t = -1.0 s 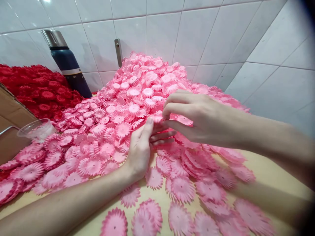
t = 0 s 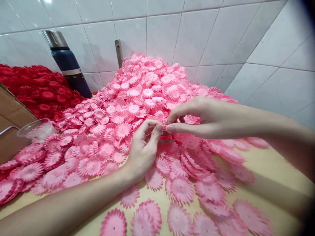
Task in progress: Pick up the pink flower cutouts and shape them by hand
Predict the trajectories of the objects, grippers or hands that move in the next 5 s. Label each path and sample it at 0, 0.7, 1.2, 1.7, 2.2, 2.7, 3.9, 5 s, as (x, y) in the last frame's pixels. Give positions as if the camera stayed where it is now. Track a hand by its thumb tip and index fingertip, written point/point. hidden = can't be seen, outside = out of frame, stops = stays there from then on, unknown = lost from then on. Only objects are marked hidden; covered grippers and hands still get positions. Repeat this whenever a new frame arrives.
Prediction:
left hand: (163, 125)/(164, 132) (167, 127)/(169, 134) (168, 129)/(170, 134) (168, 128)/(168, 132) (169, 129)/(170, 134) (169, 129)/(170, 135) (167, 129)/(168, 134) (161, 132)/(157, 125)
right hand: (171, 133)/(173, 138) (173, 130)/(170, 136) (174, 134)/(169, 139) (171, 131)/(169, 135) (174, 134)/(170, 137) (174, 135)/(170, 140) (171, 133)/(175, 135) (171, 130)/(164, 127)

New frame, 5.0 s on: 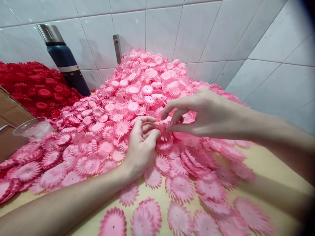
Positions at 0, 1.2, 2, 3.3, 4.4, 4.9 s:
small stack of pink flower cutouts: (163, 127) (170, 133) (164, 129) (166, 126) (167, 126) (171, 125)
left hand: (161, 129)/(157, 123) (168, 130)/(171, 122) (167, 125)/(163, 136) (174, 131)/(168, 136) (176, 130)/(164, 136) (171, 130)/(167, 139)
right hand: (171, 127)/(164, 125) (194, 90)/(194, 78) (169, 138)/(174, 138) (180, 90)/(196, 100) (170, 126)/(173, 131) (176, 111)/(187, 120)

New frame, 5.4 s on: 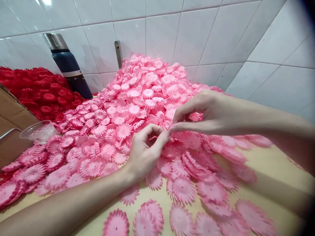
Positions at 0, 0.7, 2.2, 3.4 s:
dark-edged pink flower cutout stack: (116, 224) (116, 224) (116, 224) (109, 229)
left hand: (172, 132)/(168, 140) (162, 126)/(166, 129) (165, 130)/(166, 132) (132, 95)/(129, 69)
right hand: (175, 132)/(180, 135) (179, 121)/(177, 121) (168, 121)/(166, 117) outside

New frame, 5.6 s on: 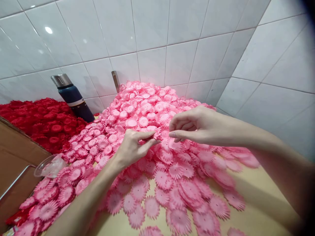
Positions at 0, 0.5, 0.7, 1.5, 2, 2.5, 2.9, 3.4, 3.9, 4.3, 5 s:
dark-edged pink flower cutout stack: (158, 136) (160, 136) (157, 139) (159, 138) (158, 139) (159, 140) (160, 141) (160, 139) (160, 141) (161, 134) (174, 148)
dark-edged pink flower cutout: hidden hidden hidden hidden hidden hidden hidden hidden hidden (152, 137) (149, 210)
left hand: (159, 140)/(159, 143) (162, 146)/(163, 132) (159, 148)/(164, 129) (159, 146)/(161, 130) (162, 144)/(165, 130) (162, 148)/(169, 129) (163, 150)/(168, 129) (164, 159)/(159, 132) (160, 144)/(156, 152) (148, 139)/(143, 146) (139, 211)/(153, 209)
right hand: (172, 136)/(175, 138) (170, 135)/(197, 136) (174, 137)/(207, 137) (167, 142)/(168, 147) (162, 145)/(160, 147) (162, 143)/(162, 148) (162, 144)/(166, 148) (162, 147)/(167, 147) (162, 149)/(167, 151) (166, 136)/(174, 140) (175, 156)/(180, 159)

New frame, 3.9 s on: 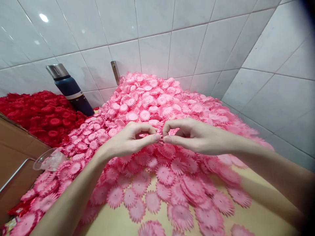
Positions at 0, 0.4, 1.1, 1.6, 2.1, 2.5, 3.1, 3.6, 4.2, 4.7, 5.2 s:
dark-edged pink flower cutout stack: (161, 136) (164, 128) (177, 142) (169, 155) (164, 139) (163, 137) (163, 136) (162, 136) (164, 134) (163, 135) (158, 138)
dark-edged pink flower cutout: hidden (153, 130) (150, 207) stops
left hand: (162, 139)/(157, 147) (148, 133)/(143, 140) (138, 207)/(154, 204) (170, 166)/(163, 165) (168, 149)/(160, 151) (167, 148)/(162, 148) (165, 147)/(162, 147) (164, 142)/(164, 145) (168, 140)/(161, 148) (166, 140)/(164, 146) (156, 139)/(151, 146)
right hand: (164, 144)/(170, 145) (169, 130)/(177, 134) (178, 151)/(183, 154) (172, 154)/(171, 147) (171, 149)/(169, 143) (169, 147)/(168, 151) (167, 145)/(166, 149) (167, 142)/(165, 146) (167, 139)/(164, 144) (169, 140)/(166, 145) (177, 123)/(177, 128)

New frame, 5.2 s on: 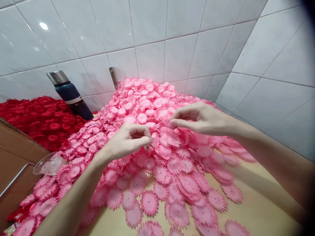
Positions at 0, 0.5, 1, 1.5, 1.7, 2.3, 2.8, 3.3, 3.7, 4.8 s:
dark-edged pink flower cutout stack: (154, 140) (162, 134) (160, 138) (161, 138) (160, 138) (156, 143) (162, 139) (154, 139) (160, 141) (162, 140)
left hand: (152, 141)/(148, 147) (166, 142)/(161, 146) (165, 146)/(162, 152) (164, 146)/(161, 151) (165, 144)/(161, 150) (154, 147)/(150, 154) (163, 146)/(161, 152) (150, 146)/(143, 150) (160, 146)/(156, 150) (167, 147)/(156, 157)
right hand: (172, 125)/(172, 130) (164, 134)/(166, 140) (163, 142)/(163, 151) (163, 140)/(165, 146) (163, 144)/(163, 147) (171, 134)/(179, 137) (165, 144)/(172, 146) (189, 122)/(203, 121) (169, 144)/(167, 140) (164, 150)/(164, 150)

